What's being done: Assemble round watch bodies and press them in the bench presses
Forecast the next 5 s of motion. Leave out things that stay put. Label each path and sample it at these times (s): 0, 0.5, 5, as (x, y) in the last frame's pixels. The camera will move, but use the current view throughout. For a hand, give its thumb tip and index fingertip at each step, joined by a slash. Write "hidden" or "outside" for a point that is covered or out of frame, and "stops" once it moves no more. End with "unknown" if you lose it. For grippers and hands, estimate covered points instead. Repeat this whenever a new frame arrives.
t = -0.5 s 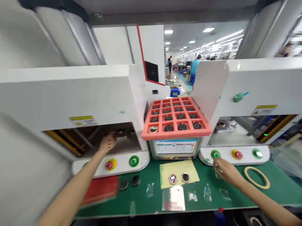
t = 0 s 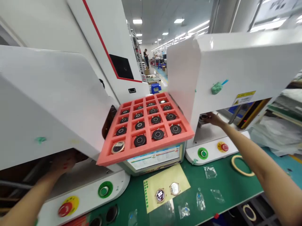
round rose-gold watch body: (160, 195) (160, 195) (77, 157)
round rose-gold watch body: (175, 188) (175, 188) (205, 120)
round rose-gold watch body: (76, 164) (74, 169) (144, 209)
round rose-gold watch body: (209, 118) (213, 114) (192, 183)

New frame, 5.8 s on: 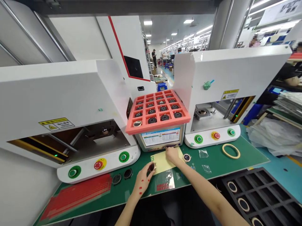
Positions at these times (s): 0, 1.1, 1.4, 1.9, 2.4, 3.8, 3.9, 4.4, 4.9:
round rose-gold watch body: (152, 168) outside outside outside (156, 210) (158, 211) (163, 217) outside (175, 221)
small clear protective film: (193, 167) (193, 167) (193, 167) (193, 167) (193, 167) (178, 179) (169, 199) (156, 219) hidden
left hand: (154, 170)/(156, 164) outside outside outside/(149, 218) (156, 216)/(155, 203) (158, 208)/(161, 206) (164, 210)/(169, 212) (161, 204)/(175, 219) (176, 207)/(173, 197)
right hand: (163, 151)/(165, 149) outside outside outside (206, 177)/(206, 182) (182, 181)/(180, 182) (181, 211)/(178, 213) outside outside

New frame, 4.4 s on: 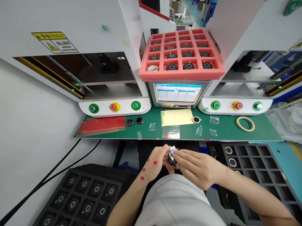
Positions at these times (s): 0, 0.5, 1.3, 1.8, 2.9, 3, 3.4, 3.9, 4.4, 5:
round rose-gold watch body: (173, 158) (179, 157) (245, 190) (244, 192) stops
round rose-gold watch body: (197, 119) (197, 119) (197, 119) (197, 120) (180, 156) (180, 159) (184, 164) (186, 168) (186, 166) (182, 162)
left hand: (172, 144)/(180, 156) (183, 149)/(178, 143) (191, 155)/(183, 151) (184, 155)/(180, 153) (180, 159)/(185, 152) (179, 162)/(185, 154) (176, 167)/(188, 157) (180, 169)/(190, 160) (184, 169)/(191, 159) (178, 163)/(184, 155)
right hand: (183, 171)/(180, 169) (181, 168)/(177, 160) (243, 186)/(243, 187) (199, 123)/(202, 120) (193, 158)/(193, 156) (193, 159)/(192, 156) (195, 164)/(194, 163) (195, 166)/(197, 167) (196, 165)/(197, 168) (194, 171)/(192, 174)

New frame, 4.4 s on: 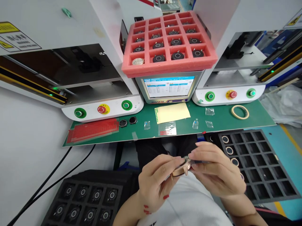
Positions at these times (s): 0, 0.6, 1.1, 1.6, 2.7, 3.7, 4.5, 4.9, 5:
round rose-gold watch body: (182, 168) (179, 163) (171, 145) (167, 141) (159, 144) (182, 164) (185, 164) (173, 149) (173, 152)
left hand: (179, 172)/(186, 160) (173, 164)/(179, 155) (171, 147)/(172, 141) (169, 142)/(169, 138) (161, 146)/(159, 138) (185, 180)/(183, 153) (186, 180)/(186, 157) (167, 149)/(180, 143) (166, 146)/(180, 152)
right hand: (192, 166)/(193, 169) (190, 172)/(188, 176) (206, 131)/(206, 135) (203, 133)/(206, 135) (174, 175)/(173, 181) (190, 169)/(192, 174) (188, 168)/(195, 171) (209, 156)/(203, 157) (207, 156)/(205, 156)

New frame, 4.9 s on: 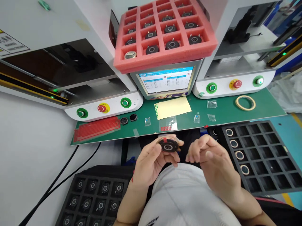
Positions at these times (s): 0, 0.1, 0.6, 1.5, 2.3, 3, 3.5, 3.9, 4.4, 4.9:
round rose-gold watch body: (169, 146) (169, 149) (173, 155) (174, 158) (175, 173) (177, 178) (175, 177) (170, 173) (168, 168) (166, 118)
left hand: (163, 145)/(176, 140) (161, 143)/(176, 149) (174, 155)/(182, 154) (177, 158)/(184, 157) (169, 156)/(174, 170) (171, 161)/(179, 171) (171, 163)/(178, 170) (167, 160)/(177, 169) (167, 152)/(173, 163) (169, 115)/(169, 115)
right hand: (205, 153)/(200, 153) (204, 152)/(202, 152) (183, 160)/(179, 146) (177, 159)/(170, 148) (178, 184)/(186, 167) (176, 198)/(187, 163) (174, 194)/(187, 171) (170, 187)/(185, 161) (169, 184)/(173, 165) (194, 142)/(197, 133)

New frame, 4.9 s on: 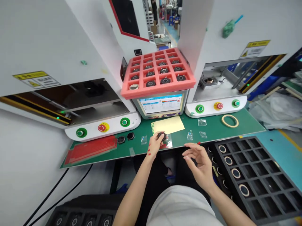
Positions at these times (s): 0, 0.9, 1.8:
left hand: (164, 133)/(164, 133) (164, 128)/(167, 125) (160, 129)/(162, 125)
right hand: (186, 157)/(187, 149) (165, 160)/(165, 160) (166, 162)/(165, 163)

